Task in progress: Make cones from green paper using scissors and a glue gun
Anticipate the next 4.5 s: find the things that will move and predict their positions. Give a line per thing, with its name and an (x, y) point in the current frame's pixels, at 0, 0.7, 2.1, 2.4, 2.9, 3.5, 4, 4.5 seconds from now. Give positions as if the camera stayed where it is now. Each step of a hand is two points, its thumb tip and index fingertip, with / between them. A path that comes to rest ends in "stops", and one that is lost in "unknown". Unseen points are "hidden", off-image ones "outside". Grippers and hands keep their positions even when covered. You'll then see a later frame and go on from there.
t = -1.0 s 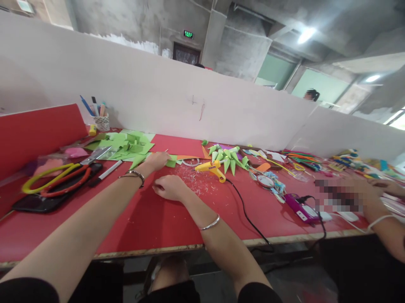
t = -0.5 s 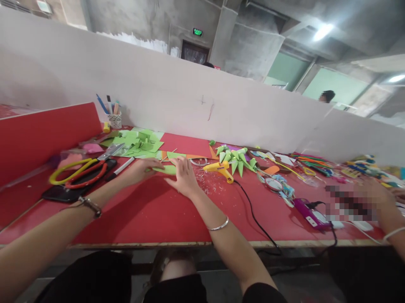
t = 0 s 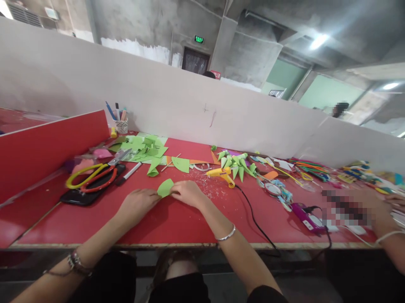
green fan-shaped paper piece: (166, 188) (180, 206) stops
right hand: (172, 195)/(170, 195) (191, 217)/(186, 217) (193, 214)/(192, 219) (193, 214)/(193, 218) (194, 216)/(192, 218) (194, 215)/(192, 218) (197, 217)/(195, 219) (199, 218)/(195, 213)

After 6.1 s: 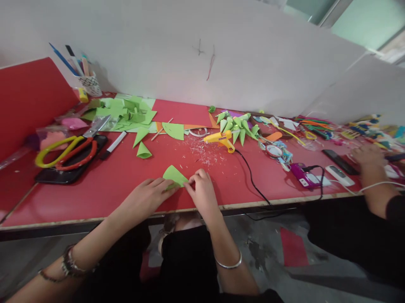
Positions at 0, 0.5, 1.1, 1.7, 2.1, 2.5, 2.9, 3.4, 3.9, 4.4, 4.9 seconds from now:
green fan-shaped paper piece: (175, 177) (175, 178) (175, 179) (179, 186) (181, 192) (181, 198) (180, 195) stops
left hand: (163, 194)/(179, 189) (160, 197)/(176, 190) (157, 201)/(168, 189) (179, 211)/(177, 188) (176, 212)/(176, 196) (177, 212)/(177, 199) (175, 207)/(177, 201) (166, 201)/(160, 202) (164, 198)/(158, 199) (161, 198)/(159, 193) (160, 198)/(159, 194)
right hand: (186, 182)/(189, 185) (194, 183)/(192, 181) (182, 197)/(173, 188) (183, 203)/(180, 186) (183, 214)/(179, 193) (184, 215)/(180, 199) (184, 204)/(182, 202) (181, 197)/(183, 198) (181, 194)/(184, 195) (170, 200)/(182, 182) (184, 195)/(191, 182)

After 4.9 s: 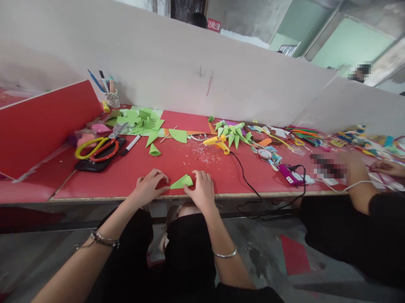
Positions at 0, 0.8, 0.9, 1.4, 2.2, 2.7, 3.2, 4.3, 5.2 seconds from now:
green fan-shaped paper piece: (182, 182) (183, 182) (180, 182) (181, 183) (178, 182) (175, 181) (182, 179) (180, 153) (180, 155)
yellow hot glue gun: (217, 143) (217, 143) (217, 143) (217, 143) (217, 143) (217, 143) (217, 143) (217, 130) (197, 148)
left hand: (168, 186)/(166, 183) (165, 186)/(167, 184) (165, 187)/(166, 184) (165, 187)/(166, 184) (164, 187)/(166, 183) (165, 185)/(172, 173) (179, 194)/(183, 181) (177, 165)/(181, 155) (173, 163)/(181, 159)
right hand: (187, 184)/(192, 174) (196, 180)/(191, 175) (189, 182)/(183, 176) (191, 193)/(184, 188) (180, 186)/(173, 171) (187, 181)/(181, 184) (189, 176)/(183, 178) (217, 138)/(219, 133) (203, 155)/(203, 148)

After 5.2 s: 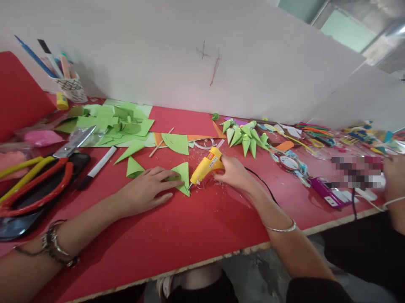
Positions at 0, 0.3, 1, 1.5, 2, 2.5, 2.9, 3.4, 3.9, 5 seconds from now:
yellow hot glue gun: (208, 167) (207, 168) (206, 169) (206, 168) (207, 163) (207, 160) (207, 156) (207, 154) (209, 158) (208, 155)
right hand: (215, 173)/(214, 162) (215, 175)/(214, 164) (216, 173)/(217, 169) (218, 169)/(215, 163) (220, 166)/(218, 158) (219, 163)/(218, 154) (221, 159)/(219, 152) (223, 159)/(219, 151) (225, 162)/(221, 157) (224, 161)/(220, 154)

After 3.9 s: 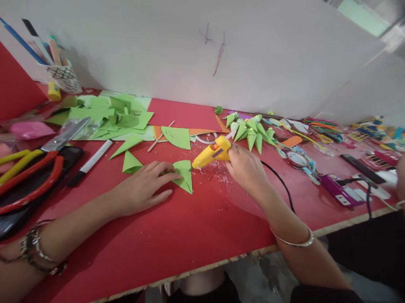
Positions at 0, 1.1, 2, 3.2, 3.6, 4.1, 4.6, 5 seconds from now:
yellow hot glue gun: (213, 152) (212, 149) (233, 141) (241, 147) stops
left hand: (171, 190)/(182, 181) (171, 190)/(181, 180) (169, 187)/(179, 178) (168, 186)/(179, 179) (168, 186)/(178, 179) (167, 183)/(176, 179) stops
right hand: (230, 157)/(225, 152) (228, 156)/(224, 149) (237, 149)/(238, 148) (210, 174)/(201, 175) (205, 179)/(189, 173) (200, 186)/(184, 183) (202, 190)/(189, 193) (202, 192)/(189, 197)

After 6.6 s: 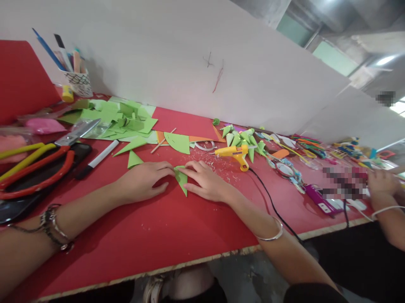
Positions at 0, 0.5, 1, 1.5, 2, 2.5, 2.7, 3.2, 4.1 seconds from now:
green fan-shaped paper piece: (182, 179) (181, 178) (181, 178) (182, 179) (183, 178) (187, 182) (187, 188) (185, 178) (183, 184)
left hand: (167, 183)/(175, 179) (167, 182)/(174, 179) (167, 182)/(175, 179) (167, 182)/(175, 179) (167, 182)/(175, 179) (169, 184)/(179, 183) (173, 179)/(175, 175) (181, 198)/(181, 193) (182, 190)/(180, 203)
right hand: (183, 187)/(177, 170) (181, 186)/(177, 167) (186, 185)/(180, 181) (189, 192)/(187, 198) (192, 179)/(184, 180) (191, 180)/(185, 164) (192, 176)/(186, 164) (196, 173)/(197, 161) (191, 176)/(195, 188)

